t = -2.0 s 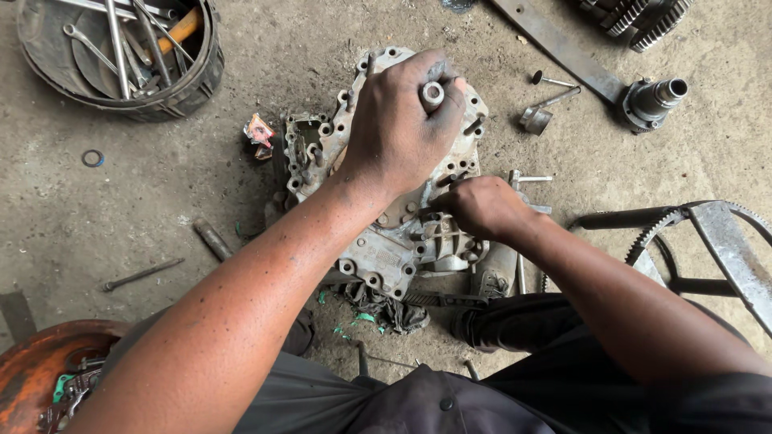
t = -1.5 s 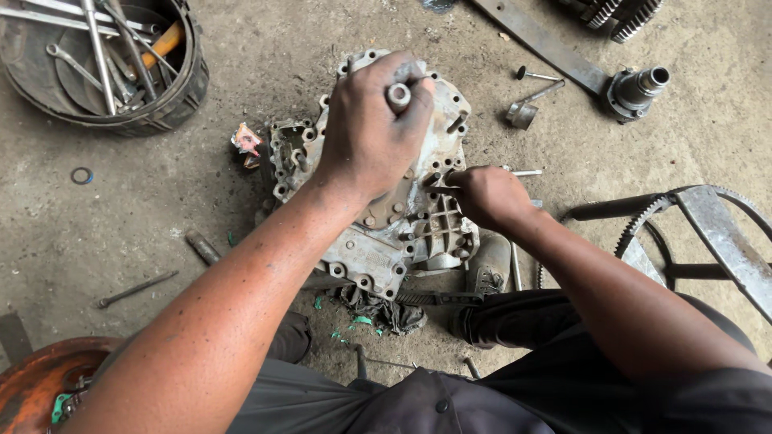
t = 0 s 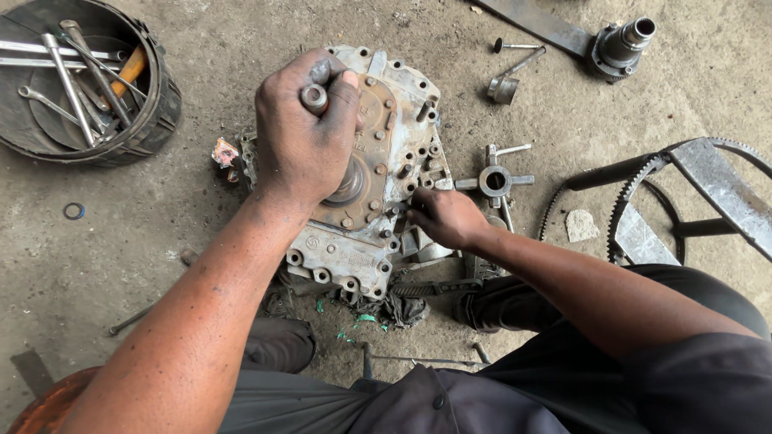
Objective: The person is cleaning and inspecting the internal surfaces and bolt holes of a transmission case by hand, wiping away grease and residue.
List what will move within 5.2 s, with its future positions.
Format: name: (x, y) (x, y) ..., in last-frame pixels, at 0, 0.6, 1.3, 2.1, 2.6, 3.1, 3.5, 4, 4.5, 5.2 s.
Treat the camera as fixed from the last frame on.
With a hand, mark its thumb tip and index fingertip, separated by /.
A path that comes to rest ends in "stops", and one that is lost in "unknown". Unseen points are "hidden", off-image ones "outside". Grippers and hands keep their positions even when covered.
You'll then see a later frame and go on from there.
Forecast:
small metal scraper blade: (407, 207) (418, 187) (420, 178) (409, 198) (409, 193) (403, 189) (404, 194) (401, 189) (396, 207) (399, 201)
left hand: (349, 73)/(349, 100) (349, 72)/(351, 99) (351, 76)/(354, 99) (349, 78)/(346, 103) (344, 80)/(336, 104) (327, 73)/(329, 96) (328, 68)/(317, 97) (327, 69)/(323, 97) (334, 64)/(324, 91) (339, 74)/(326, 81)
right hand: (409, 212)/(419, 206) (421, 195)/(424, 195) (426, 184)/(430, 195) (417, 194)/(414, 199) (415, 201)/(413, 206) stops

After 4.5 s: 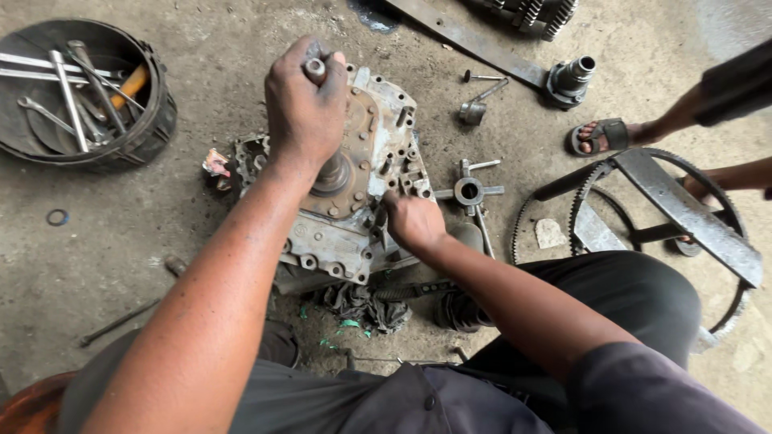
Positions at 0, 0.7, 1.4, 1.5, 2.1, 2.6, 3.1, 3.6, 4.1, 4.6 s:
small metal scraper blade: (384, 201) (387, 195) (390, 188) (384, 199) (386, 198) (390, 198) (408, 167) (402, 173) (403, 165) (410, 145)
right hand: (399, 192)/(392, 195) (401, 195)/(395, 197) (397, 194)/(395, 193) (394, 197)/(395, 195) (397, 194)/(392, 198) (408, 194)/(400, 193) (409, 168)/(419, 173) (401, 172)/(404, 175) (403, 165)/(405, 167) (412, 146)/(416, 157)

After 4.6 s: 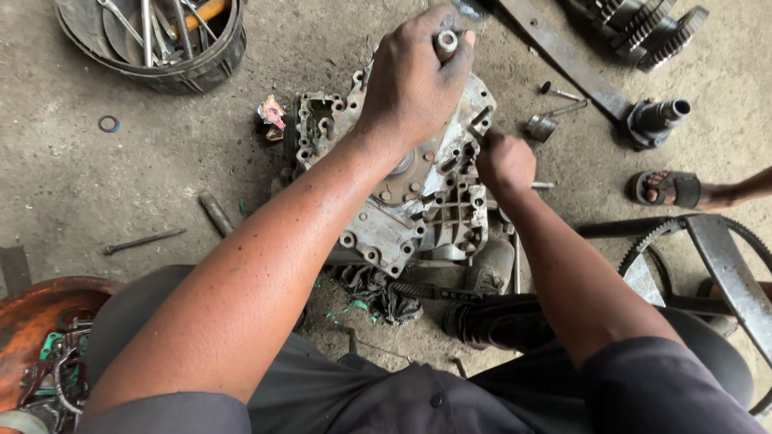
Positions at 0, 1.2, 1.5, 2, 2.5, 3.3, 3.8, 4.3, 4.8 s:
right hand: (484, 142)/(483, 154) (474, 144)/(477, 154) (488, 136)/(504, 157) (483, 118)/(495, 135) (476, 136)/(489, 151) (476, 147)/(485, 157) (482, 141)/(495, 161) (477, 146)/(500, 161) (479, 147)/(489, 157)

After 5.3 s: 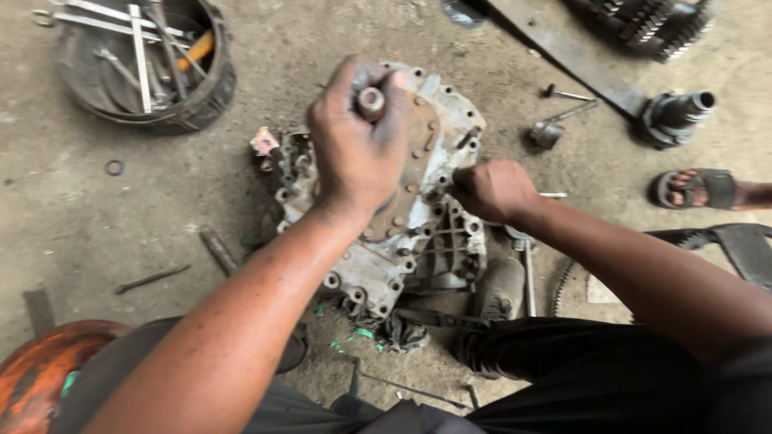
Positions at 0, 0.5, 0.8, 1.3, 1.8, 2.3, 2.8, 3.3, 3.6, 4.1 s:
small metal scraper blade: (449, 186) (448, 189) (456, 172) (454, 179) (443, 180) (447, 168) (439, 184) (450, 163) (447, 176) (450, 170)
right hand: (451, 181)/(467, 185) (454, 183)/(452, 185) (455, 179)/(469, 188) (453, 174)/(477, 191) (447, 174)/(471, 190) (452, 166)/(471, 183) (460, 169)/(477, 190) (450, 172)/(466, 182) (455, 169)/(474, 182) (450, 172)/(467, 187)

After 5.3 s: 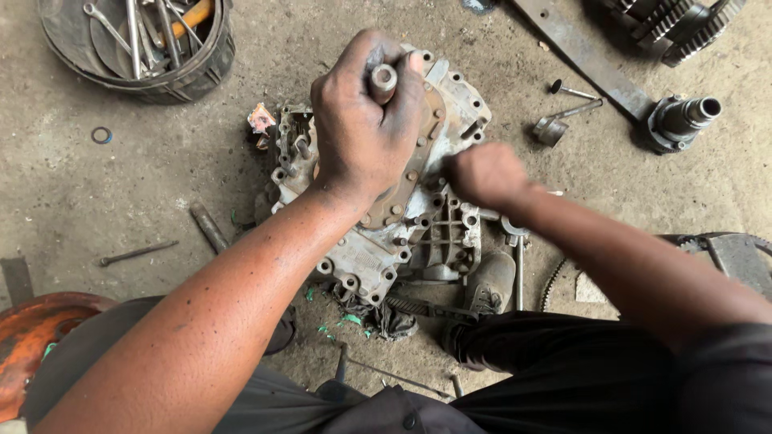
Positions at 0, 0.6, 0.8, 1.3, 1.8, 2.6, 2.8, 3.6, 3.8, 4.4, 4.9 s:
small metal scraper blade: (439, 175) (456, 153) (447, 166) (449, 217) (429, 210) (416, 222) (417, 204) (412, 199) (419, 205) (414, 212) (412, 205)
left hand: (411, 58)/(394, 80) (413, 51)/(394, 78) (410, 48)/(392, 75) (394, 67)/(375, 97) (415, 89)/(400, 108) (419, 81)/(408, 102) (420, 83)/(409, 101) (423, 89)/(414, 101) (422, 87)/(409, 102) stops
right hand: (450, 159)/(462, 170) (450, 158)/(460, 169) (458, 159)/(469, 171) (481, 216)/(465, 210) (438, 228)/(425, 203) (439, 232)/(432, 219) (432, 227)/(432, 238) (436, 235)/(416, 198) (441, 233)/(421, 193) (438, 233)/(420, 200) (434, 226)/(415, 193)

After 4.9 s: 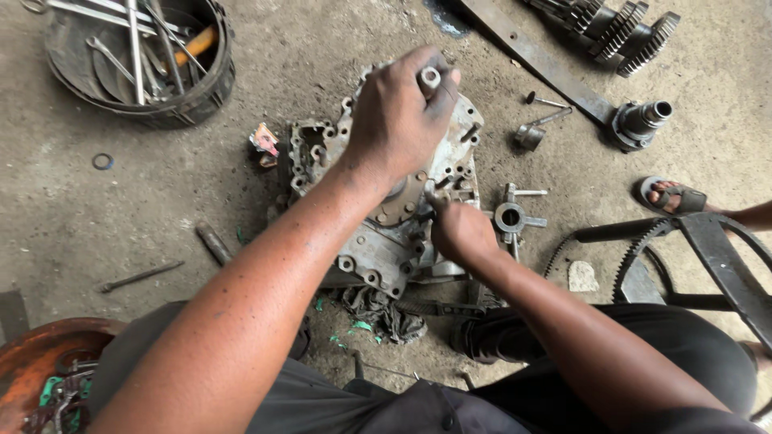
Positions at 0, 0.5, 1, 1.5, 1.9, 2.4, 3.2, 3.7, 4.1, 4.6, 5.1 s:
right hand: (451, 215)/(429, 187) (452, 223)/(428, 196) (453, 217)/(431, 189) (453, 216)/(431, 193) (452, 215)/(429, 189) (453, 220)/(431, 194) (452, 218)/(430, 192) (452, 228)/(438, 198) (448, 216)/(440, 208) (456, 221)/(435, 193) (454, 219)/(439, 192)

